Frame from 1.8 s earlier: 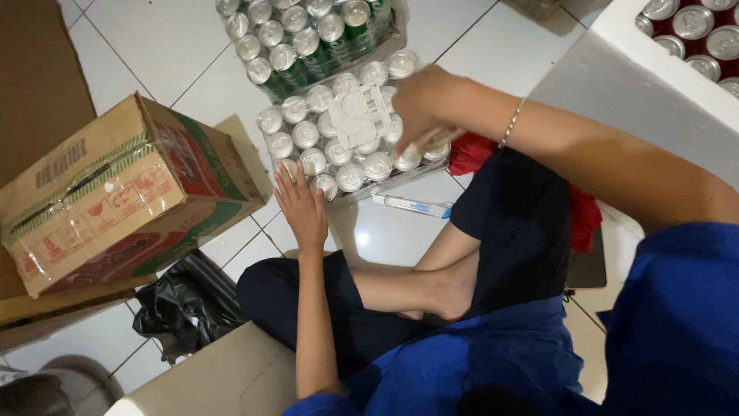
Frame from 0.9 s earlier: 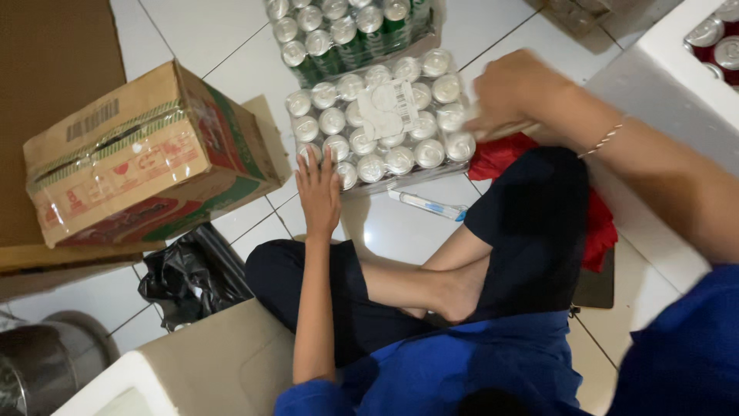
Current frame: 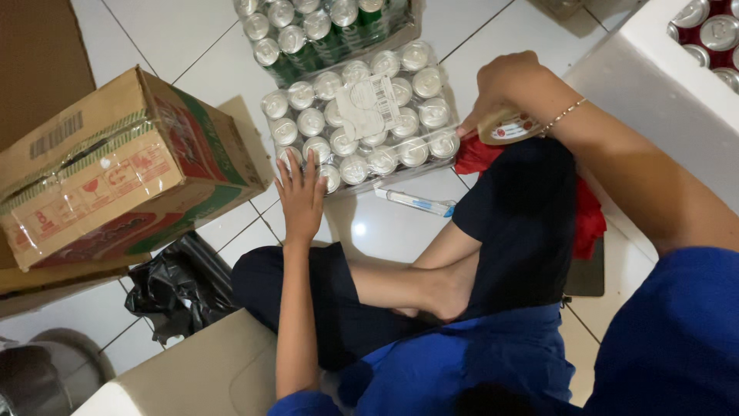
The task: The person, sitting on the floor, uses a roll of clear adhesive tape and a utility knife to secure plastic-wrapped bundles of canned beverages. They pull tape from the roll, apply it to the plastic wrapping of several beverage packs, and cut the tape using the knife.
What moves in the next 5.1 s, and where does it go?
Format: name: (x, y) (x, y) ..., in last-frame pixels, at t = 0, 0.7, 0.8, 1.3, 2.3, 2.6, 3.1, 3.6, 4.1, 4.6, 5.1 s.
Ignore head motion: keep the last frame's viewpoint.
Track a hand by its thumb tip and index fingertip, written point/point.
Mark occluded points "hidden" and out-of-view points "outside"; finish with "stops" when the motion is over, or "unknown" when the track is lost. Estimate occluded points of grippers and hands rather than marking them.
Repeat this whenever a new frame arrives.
roll of clear adhesive tape: (508, 126) (491, 141) (481, 140) (472, 135) (477, 139) (477, 139) (482, 143) (477, 150) (454, 178) (447, 178) (485, 170)
left hand: (323, 185)/(311, 157) (419, 205)/(412, 158) (418, 207)/(413, 157) (332, 197)/(330, 187) (325, 213)/(320, 186) (348, 200)/(344, 180) (459, 165)/(474, 143) (425, 186)/(454, 165) (405, 193)/(428, 186) (404, 189)/(423, 184) (400, 190)/(423, 183)
right hand: (459, 145)/(500, 114) (455, 159)/(485, 127) (455, 157)/(486, 129) (456, 157)/(480, 129) (395, 194)/(409, 148) (463, 175)/(484, 123) (478, 157)/(463, 121) (480, 170)/(474, 139) (448, 207)/(447, 174) (431, 203)/(437, 178) (430, 182)/(435, 170)

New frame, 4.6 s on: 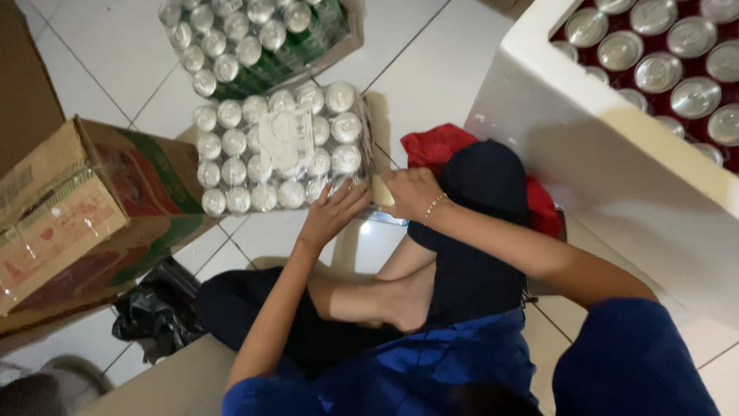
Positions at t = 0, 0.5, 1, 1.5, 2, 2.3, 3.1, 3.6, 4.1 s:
roll of clear adhesive tape: (385, 191) (426, 177) (395, 175) (388, 179) stops
blue and white utility knife: (382, 217) (382, 217) (382, 217) (366, 216) (384, 244) (422, 202) (404, 195) (400, 198) (405, 202)
left hand: (355, 201)/(374, 195) (352, 202)/(372, 193) (359, 210)/(375, 192) (378, 241)/(382, 228) (345, 313)/(367, 308) (396, 245)/(394, 230) (395, 193)/(384, 177) (392, 190)/(388, 174) (394, 189)/(391, 174)
right hand: (384, 213)/(388, 186) (384, 190)/(388, 177) (412, 193)/(401, 152) (380, 238)/(376, 221) (388, 261)/(391, 247) (424, 234)/(418, 200) (406, 223)/(405, 194) (399, 222)/(399, 197) (403, 226)/(400, 201)

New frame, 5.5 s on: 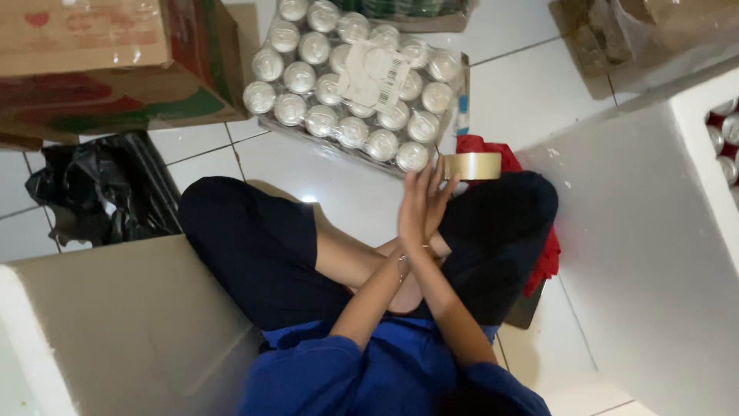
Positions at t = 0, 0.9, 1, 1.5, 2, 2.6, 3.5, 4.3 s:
roll of clear adhesive tape: (472, 166) (461, 178) (459, 181) (504, 199) (509, 224) (512, 231) (515, 232) (476, 224)
left hand: (437, 196)/(457, 178) (466, 173)/(448, 152) (463, 173)/(448, 154) (480, 188)/(483, 182) (304, 128)/(250, 122) (324, 135)/(276, 124) (400, 172)/(332, 146) (459, 202)/(455, 182)
right hand: (419, 167)/(443, 152) (479, 192)/(483, 153) (477, 193)/(484, 157) (532, 221)/(558, 182) (529, 250)/(550, 211) (530, 261)/(549, 220) (517, 264)/(536, 223) (455, 246)/(479, 232)

